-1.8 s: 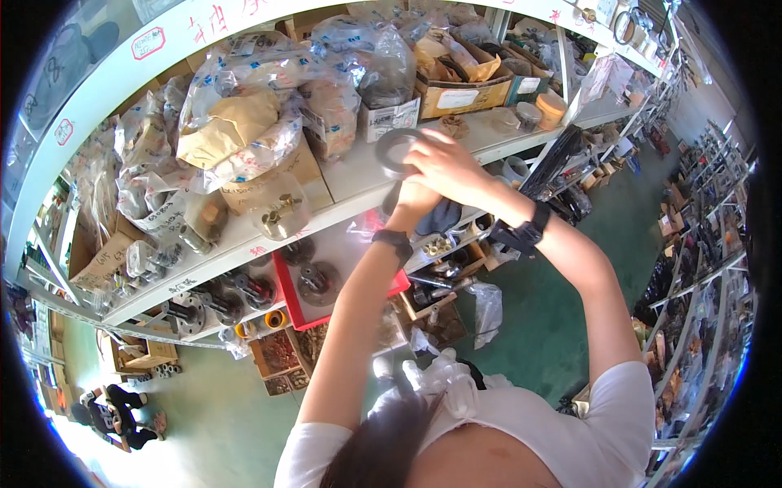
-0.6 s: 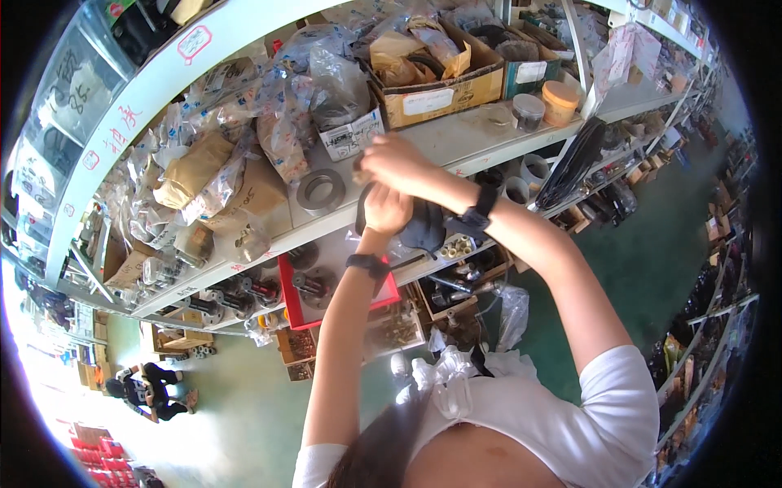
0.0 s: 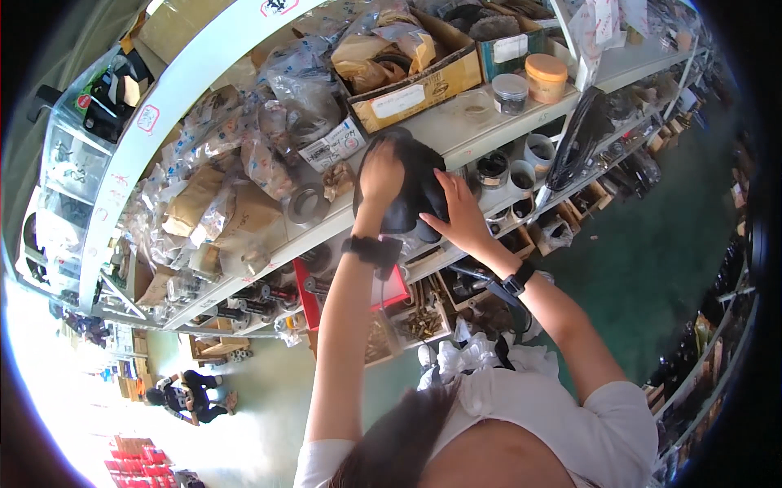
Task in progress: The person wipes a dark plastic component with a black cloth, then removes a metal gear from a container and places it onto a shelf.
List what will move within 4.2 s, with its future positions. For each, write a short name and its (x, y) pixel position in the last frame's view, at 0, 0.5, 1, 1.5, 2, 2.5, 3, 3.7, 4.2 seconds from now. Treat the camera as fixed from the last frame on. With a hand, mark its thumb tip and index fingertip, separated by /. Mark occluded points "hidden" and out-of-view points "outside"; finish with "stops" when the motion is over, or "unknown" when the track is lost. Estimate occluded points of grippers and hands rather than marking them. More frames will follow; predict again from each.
black cloth: (409, 181) (423, 177) (430, 194) (446, 164) (405, 198) (445, 166) (419, 181) (416, 180) (473, 157)
left hand: (394, 157)/(392, 140) (416, 139)/(421, 122) (411, 181)/(411, 162) (436, 138)/(438, 124) (388, 176)/(386, 160) (431, 153)/(430, 138) (405, 144)/(405, 132) (398, 155)/(382, 141) (456, 138)/(442, 123)
right hand: (427, 214)/(440, 173) (446, 201)/(448, 177) (461, 231)/(457, 213) (476, 201)/(470, 179) (436, 233)/(428, 213) (471, 208)/(467, 187) (456, 197)/(454, 176) (451, 178)/(444, 159) (484, 121)/(487, 117)

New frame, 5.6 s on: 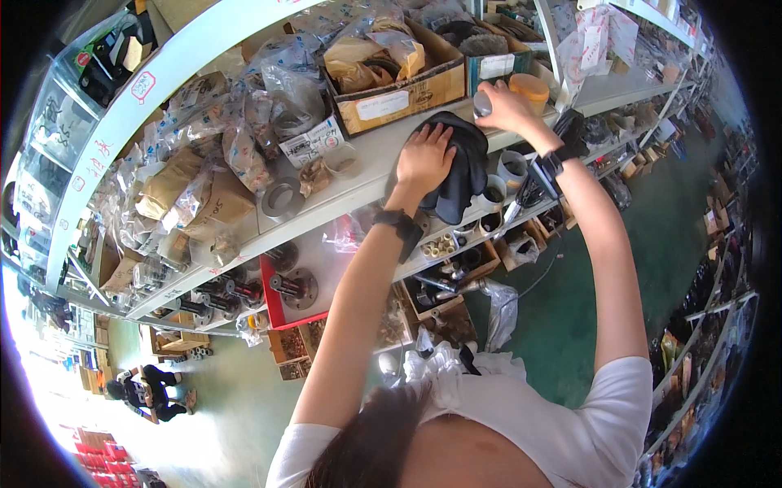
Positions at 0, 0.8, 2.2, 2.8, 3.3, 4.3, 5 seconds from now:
black cloth: (457, 165) (462, 151) (475, 173) (460, 158) (474, 151) (465, 155) (459, 153)
small clear jar with gray lid: (485, 105) (379, 141) stops
left hand: (451, 150)/(445, 131) (440, 147)/(426, 129) (465, 154)/(460, 138) (456, 124)/(446, 111) (465, 118)/(456, 101) (450, 118)/(448, 103) (443, 128)/(440, 114)
right hand: (481, 123)/(482, 90) (388, 168)/(390, 129) (480, 228)/(486, 214) (471, 197)/(479, 186) (507, 193)/(512, 182) (496, 206)/(491, 196) (499, 209)/(492, 198)

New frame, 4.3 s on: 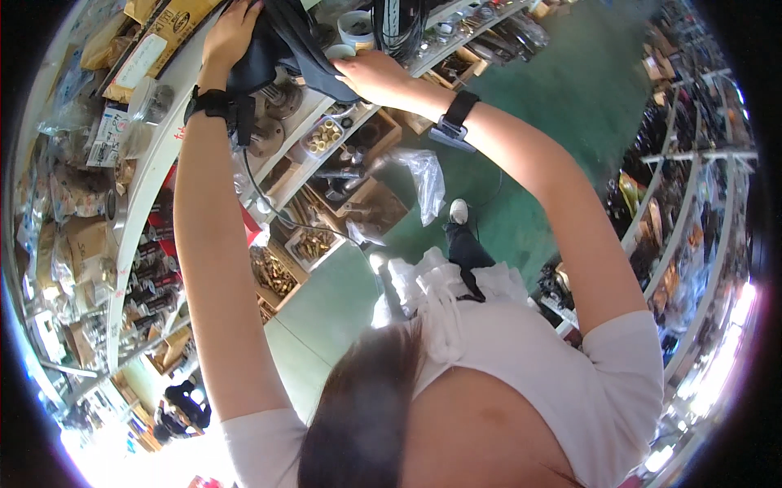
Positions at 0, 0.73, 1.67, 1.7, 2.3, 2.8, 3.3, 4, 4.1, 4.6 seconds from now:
black cloth: (283, 43) (267, 46) (281, 36) (284, 33) (272, 34) (267, 27) (274, 56) (355, 9) (359, 14) (301, 38)
orange plastic jar: outside outside outside outside (171, 61) (170, 70) (173, 57) stops
left hand: (251, 14)/outside (237, 31)/(233, 18) (260, 38)/(251, 19) (263, 38)/(254, 19) (266, 58)/(245, 45) (263, 51)/(244, 37) (250, 47)/(235, 33) outside unknown
right hand: (342, 81)/(335, 71) (346, 83)/(333, 74) outside outside (203, 74)/(167, 55) (209, 88)/(178, 60) (332, 96)/(318, 73) (368, 58)/(372, 64) (375, 55)/(381, 61) (357, 72)/(372, 80)

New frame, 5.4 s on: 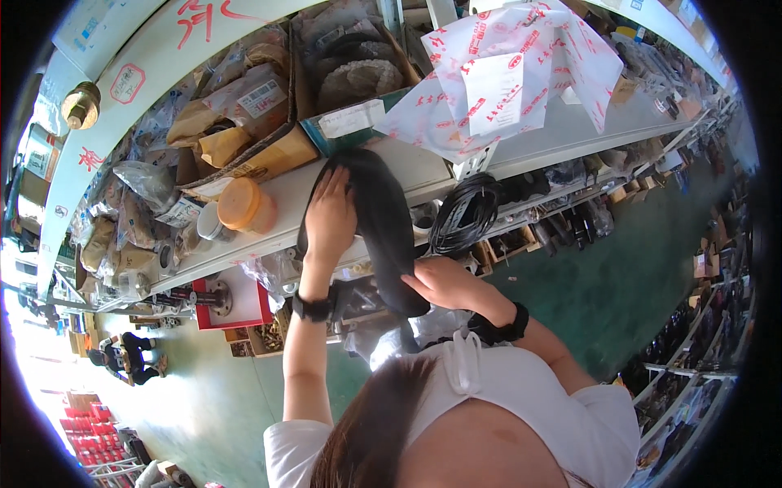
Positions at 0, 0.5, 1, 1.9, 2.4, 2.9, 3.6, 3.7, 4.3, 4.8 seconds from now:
black cloth: (379, 217) (435, 201) (434, 212) (437, 194) (366, 227) (439, 202) (355, 225) (365, 227) (525, 269) (591, 223)
left hand: (352, 192)/(347, 173) (433, 167)/(430, 148) (419, 215)/(429, 188) (427, 206)/(423, 175) (348, 218)/(344, 194) (433, 198)/(432, 172) (332, 230)/(324, 207) (333, 237)/(325, 214) (483, 270)/(476, 258) (558, 249)/(553, 232)
right hand: (407, 281)/(417, 278) (453, 256)/(457, 251) (438, 265)/(450, 267) (422, 254)/(437, 259) (401, 271)/(405, 261) (435, 257)/(442, 257) (420, 264)/(425, 261) (433, 265)/(436, 261) (564, 256)/(560, 242) (616, 211)/(623, 192)

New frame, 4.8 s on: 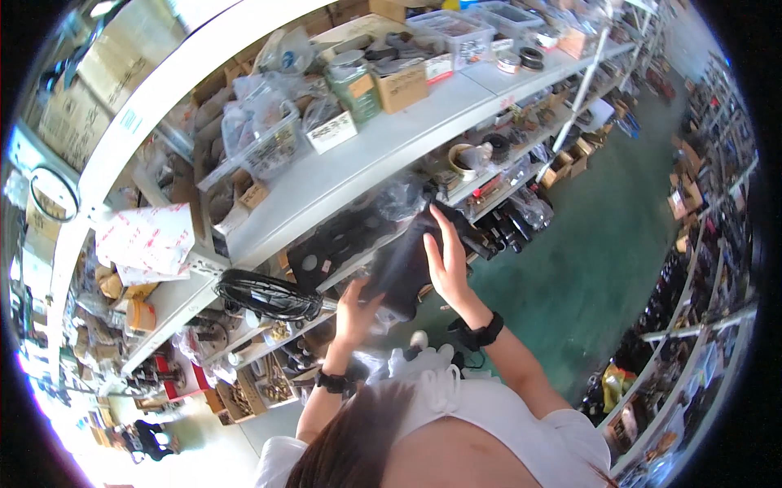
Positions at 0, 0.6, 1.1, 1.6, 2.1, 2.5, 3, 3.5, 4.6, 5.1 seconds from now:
black cloth: (403, 262) (339, 207) (348, 189) (342, 211) (327, 222) (420, 168) (337, 219) (322, 189) (444, 150) (445, 153)
left hand: (379, 297)/(368, 282) (335, 283)/(323, 277) (351, 257)/(335, 252) (349, 289)/(339, 286) (334, 296)/(324, 295) (409, 243)/(401, 233) (352, 292)/(348, 285) (364, 263)/(357, 261) (444, 225)/(438, 222) (459, 215)/(451, 213)
right hand: (425, 239)/(432, 212) (293, 230)/(282, 202) (308, 201)/(303, 175) (295, 236)/(285, 206) (291, 256)/(280, 226) (398, 180)/(400, 147) (305, 254)/(293, 229) (315, 214)/(311, 197) (436, 145)/(428, 127) (439, 138)/(425, 126)

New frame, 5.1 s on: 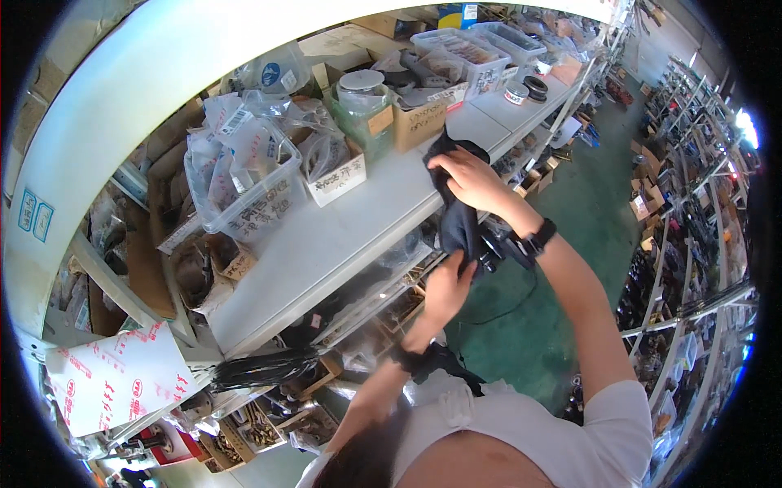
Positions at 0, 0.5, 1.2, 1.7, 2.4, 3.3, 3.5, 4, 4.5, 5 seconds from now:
black cloth: (456, 195) (460, 193) (464, 197) (454, 208) (395, 238) (344, 263) (347, 253) (439, 194) (462, 166) (462, 167)
left hand: (472, 263)/(461, 261) (472, 262)/(462, 258) (478, 260)/(470, 257) (470, 283)/(462, 278) (424, 304)/(419, 302) (377, 340)/(367, 337) (376, 335)/(368, 332) (452, 281)/(438, 275) (416, 180)/(404, 141) (390, 131)/(382, 75)
right hand: (448, 178)/(433, 164) (463, 181)/(439, 168) (463, 173)/(438, 161) (458, 200)/(430, 185) (381, 234)/(354, 220) (326, 281)/(307, 265) (327, 284)/(312, 258) (425, 204)/(426, 174) (439, 190)/(437, 162) (440, 192)/(436, 163)

